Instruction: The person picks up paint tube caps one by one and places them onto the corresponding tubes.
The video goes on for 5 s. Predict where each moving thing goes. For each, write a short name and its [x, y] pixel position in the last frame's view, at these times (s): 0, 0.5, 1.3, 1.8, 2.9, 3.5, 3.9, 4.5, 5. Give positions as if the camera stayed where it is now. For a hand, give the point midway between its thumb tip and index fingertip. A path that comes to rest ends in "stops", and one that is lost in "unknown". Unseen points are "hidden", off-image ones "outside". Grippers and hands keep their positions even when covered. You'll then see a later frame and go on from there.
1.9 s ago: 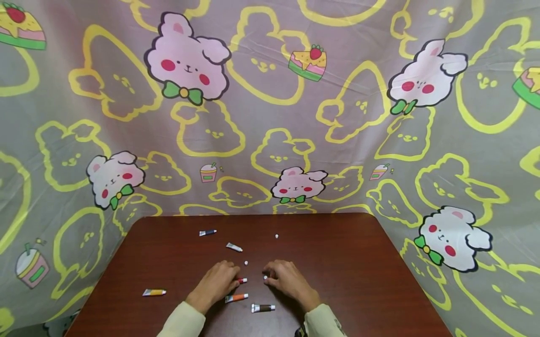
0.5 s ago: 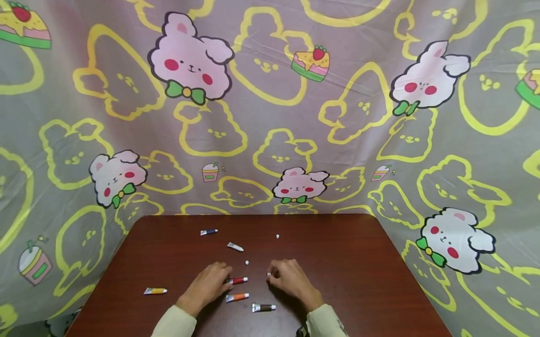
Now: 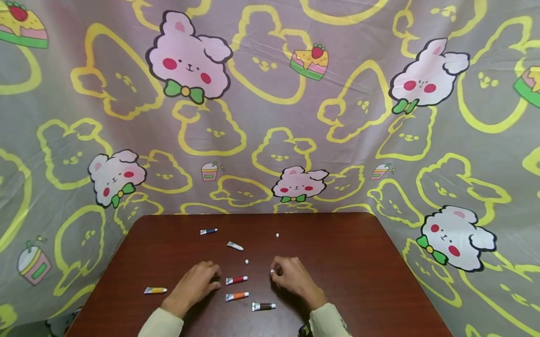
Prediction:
yellow paint tube: [156, 290] [156, 290] [160, 290] [162, 290] [159, 290] [179, 280] [188, 277] [197, 274] [206, 274]
small white tube cap: [273, 271] [273, 271] [272, 268] [272, 267] [267, 268] [263, 268] [262, 267] stops
left hand: [218, 283] [205, 285] [179, 288] [169, 294] [156, 293] [176, 284] [183, 282] [193, 278] [202, 278]
right hand: [273, 274] [273, 274] [272, 271] [271, 271] [265, 271] [262, 270] [261, 271] [258, 271] [256, 271]

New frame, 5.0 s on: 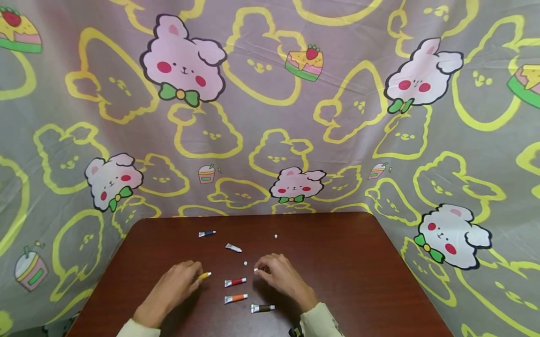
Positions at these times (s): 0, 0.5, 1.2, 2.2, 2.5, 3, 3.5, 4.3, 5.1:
yellow paint tube: [203, 276] [209, 277] [214, 278] [224, 278] [225, 279] stops
small white tube cap: [256, 270] [253, 271] [248, 272] [242, 274] [239, 274] [236, 276] [234, 275] hidden hidden
left hand: [200, 280] [205, 281] [210, 282] [219, 284] [221, 283] [222, 283] [223, 282] [226, 280] [228, 279]
right hand: [254, 272] [252, 273] [247, 275] [240, 277] [238, 277] [235, 279] [233, 277] [234, 276] [237, 278]

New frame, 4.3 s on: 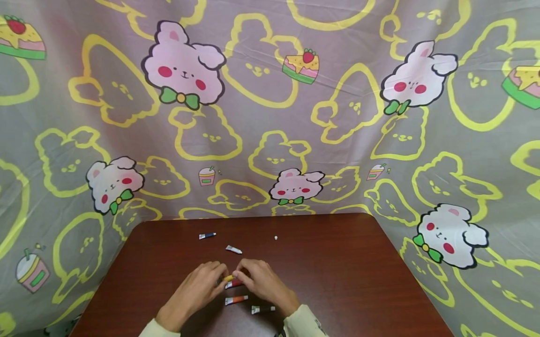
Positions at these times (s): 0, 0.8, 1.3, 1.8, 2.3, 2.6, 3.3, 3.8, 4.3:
right hand: [234, 276] [237, 279] [236, 278] [235, 278] [236, 279] [237, 279] [236, 279] [240, 276] [249, 269]

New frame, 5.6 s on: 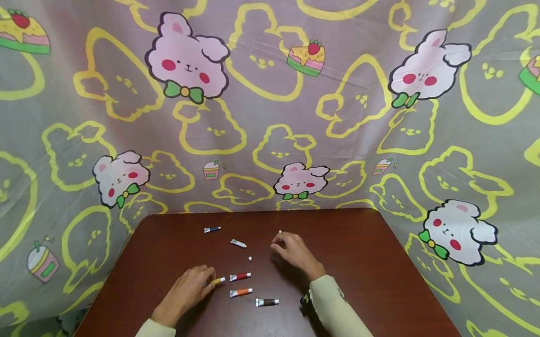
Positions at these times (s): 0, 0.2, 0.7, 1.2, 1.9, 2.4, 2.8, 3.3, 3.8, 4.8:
left hand: [212, 285] [210, 286] [210, 290] [208, 291] [207, 293] [208, 288] [210, 283] [214, 276] [217, 269] [225, 257]
right hand: [272, 246] [274, 243] [278, 239] [280, 236] [282, 234] [283, 233] [282, 233] [279, 235] [278, 236] [278, 242]

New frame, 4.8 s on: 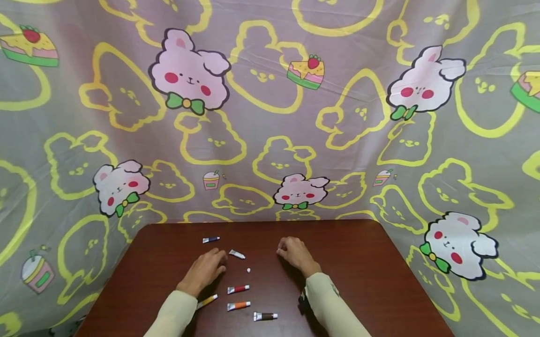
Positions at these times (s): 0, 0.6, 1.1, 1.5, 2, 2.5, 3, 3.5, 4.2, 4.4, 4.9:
white paint tube: [237, 254] [237, 254] [238, 254] [239, 256] [240, 255] [241, 255] [241, 257] [242, 261] [246, 265] [248, 267] [250, 268]
small white tube cap: hidden [276, 257] [276, 260] [276, 263] [274, 264] [272, 263] [271, 263] [271, 263] [268, 264] [266, 265] [261, 266]
left hand: [224, 267] [228, 260] [233, 256] [236, 259] [236, 258] [236, 258] [236, 260] [237, 264] [241, 268] [242, 269] [245, 271]
right hand: [278, 252] [275, 258] [274, 262] [274, 264] [273, 265] [271, 266] [270, 265] [270, 265] [266, 267] [264, 268] [260, 269]

